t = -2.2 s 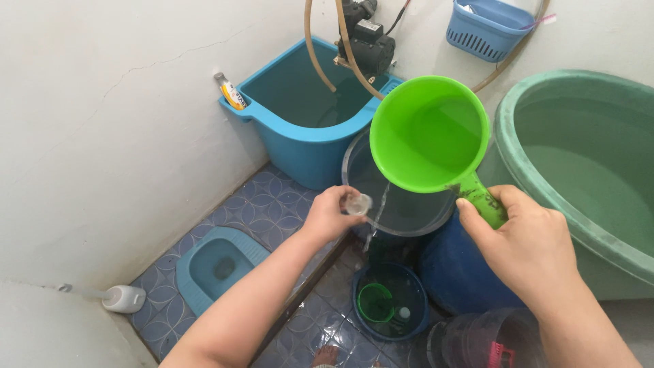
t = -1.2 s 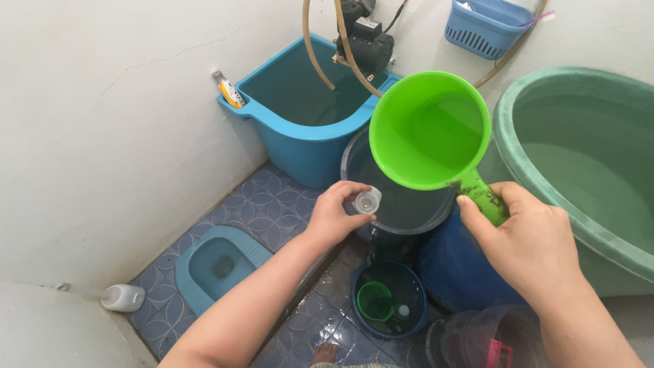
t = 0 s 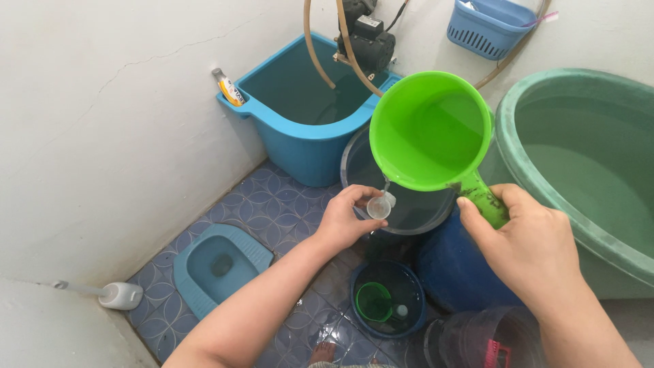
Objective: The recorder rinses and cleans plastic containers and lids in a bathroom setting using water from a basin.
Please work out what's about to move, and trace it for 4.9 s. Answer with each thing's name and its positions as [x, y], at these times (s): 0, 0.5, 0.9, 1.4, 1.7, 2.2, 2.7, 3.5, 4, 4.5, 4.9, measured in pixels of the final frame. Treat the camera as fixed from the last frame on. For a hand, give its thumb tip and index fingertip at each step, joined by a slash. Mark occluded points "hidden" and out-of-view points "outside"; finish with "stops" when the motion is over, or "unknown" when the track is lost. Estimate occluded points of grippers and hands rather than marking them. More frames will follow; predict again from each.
bright green plastic water dipper: [432, 134] [433, 135] [433, 135] [434, 137] [440, 138] [444, 136] [440, 135] [439, 133] [439, 132] [443, 132] [447, 132]
small translucent flip-top bottle cap: [379, 206] [382, 212] [343, 208] [351, 179] [369, 195] [382, 201] [381, 210] [382, 211] [384, 211] [384, 211] [370, 204]
left hand: [384, 226]/[380, 194] [387, 231]/[382, 201] [342, 219]/[344, 197] [343, 205]/[355, 192] [376, 213]/[371, 185] [389, 220]/[382, 187] [389, 227]/[381, 197] [390, 229]/[381, 198] [391, 228]/[384, 199] [388, 227]/[383, 199] [361, 207]/[360, 200]
right hand: [462, 204]/[487, 195] [464, 205]/[488, 196] [463, 205]/[486, 198] [464, 207]/[488, 201] [469, 210]/[493, 206] [475, 211]/[500, 205] [469, 208]/[495, 201] [470, 206]/[496, 200] [469, 204]/[494, 199] [472, 206]/[500, 199] [476, 205]/[501, 200]

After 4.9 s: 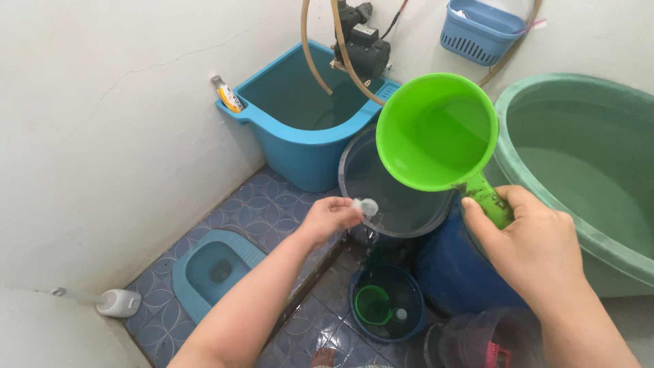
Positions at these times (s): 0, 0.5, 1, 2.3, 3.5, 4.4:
bright green plastic water dipper: [437, 135] [434, 134] [425, 134] [433, 134] [421, 137] [420, 138]
small translucent flip-top bottle cap: [365, 206] [364, 195] [376, 209] [377, 213] [370, 200] [381, 208]
left hand: [356, 210]/[355, 203] [347, 191]/[368, 199] [357, 198]/[378, 210] [364, 207]/[379, 216] [367, 213]/[370, 196] [371, 207]/[383, 210]
right hand: [466, 205]/[491, 200] [462, 204]/[489, 197] [453, 199]/[478, 195] [460, 202]/[485, 196] [448, 205]/[473, 198] [448, 204]/[472, 198]

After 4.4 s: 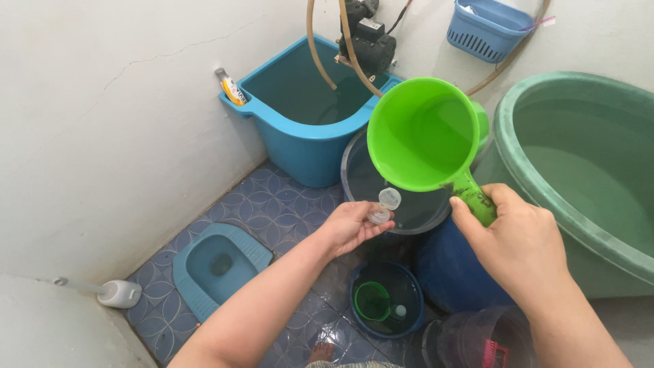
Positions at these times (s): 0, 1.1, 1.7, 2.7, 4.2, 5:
bright green plastic water dipper: [427, 136] [427, 137] [433, 136] [434, 141] [437, 133] [415, 157]
small translucent flip-top bottle cap: [384, 206] [384, 209] [387, 208] [363, 208] [383, 212] [364, 230]
left hand: [375, 205]/[387, 208] [390, 214]/[386, 206] [396, 224]/[385, 197] [369, 221]/[357, 198] [387, 227]/[374, 183] [372, 217]/[361, 211]
right hand: [454, 202]/[479, 197] [456, 206]/[480, 200] [460, 206]/[484, 201] [462, 209]/[485, 204] [463, 202]/[487, 198] [427, 209]/[447, 210]

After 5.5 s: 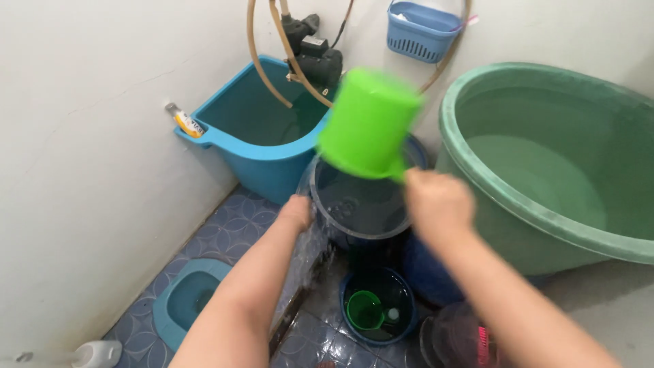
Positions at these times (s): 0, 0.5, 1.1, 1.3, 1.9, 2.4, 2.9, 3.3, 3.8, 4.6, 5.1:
bright green plastic water dipper: [370, 125] [546, 164] [457, 166] [392, 192] [378, 213] [400, 221] [408, 222] [409, 218] [410, 211] [422, 214] [425, 217]
small translucent flip-top bottle cap: [338, 223] [342, 213] [455, 140] hidden hidden hidden hidden hidden hidden [411, 204] [330, 175]
left hand: [308, 216]/[307, 211] [347, 206]/[343, 201] [472, 129]/[456, 123] [381, 193]/[384, 187] [385, 219]/[369, 208] [389, 234]/[389, 220] [394, 233]/[400, 211] [402, 226]/[385, 220] [400, 221]/[402, 208] [411, 212]/[408, 206] [340, 172]/[340, 174]
right hand: [417, 185]/[419, 188] [552, 194]/[570, 198] [491, 193]/[482, 199] [413, 225]/[414, 234] [390, 248]/[392, 257] [404, 259]/[405, 267] [411, 263]/[411, 270] [414, 260]/[413, 266] [418, 256]/[417, 259] [421, 253]/[419, 259] [416, 258]/[426, 256]

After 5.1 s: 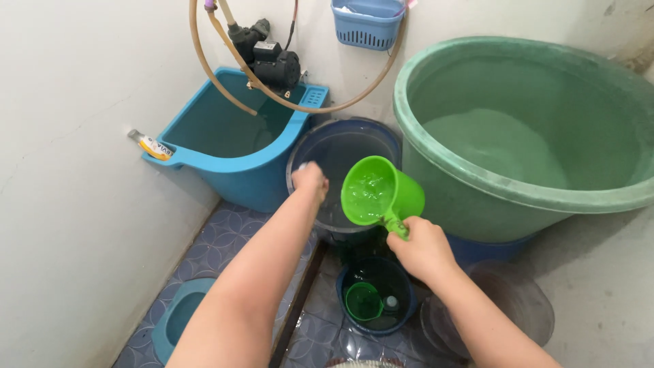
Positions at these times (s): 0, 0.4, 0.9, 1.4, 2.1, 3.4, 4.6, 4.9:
bright green plastic water dipper: [381, 193] [338, 169] [386, 45] [560, 93] [652, 80] stops
small translucent flip-top bottle cap: [305, 168] [310, 169] [317, 172] [369, 131] [374, 160] [379, 68] [349, 126] [368, 98]
left hand: [313, 163]/[314, 165] [313, 178]/[309, 178] [319, 171]/[314, 168] [377, 131]/[367, 129] [384, 146]/[384, 146] [307, 155]/[299, 160] [315, 129]/[317, 127] [313, 129]/[314, 127]
right hand: [391, 235]/[401, 232] [355, 230]/[360, 230] [390, 162]/[396, 153] [534, 153]/[552, 155] [443, 175]/[461, 148] [371, 113]/[348, 108] [356, 138]/[347, 124] [379, 98]/[355, 91]

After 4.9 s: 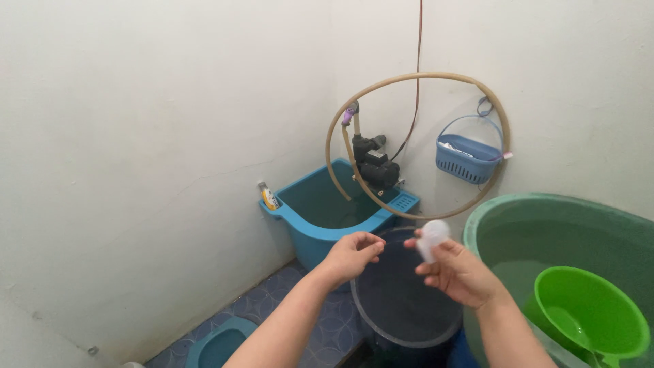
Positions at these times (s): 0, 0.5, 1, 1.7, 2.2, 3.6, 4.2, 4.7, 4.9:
small translucent flip-top bottle cap: [432, 239] [494, 248] [322, 269] [171, 360] outside outside outside outside outside
left hand: [380, 245]/[382, 244] [376, 246]/[377, 245] [303, 274]/[302, 270] outside/[161, 367] outside outside outside outside outside
right hand: [441, 243]/[424, 229] [418, 276]/[406, 259] [324, 281]/[308, 257] outside/[147, 352] outside outside outside outside outside

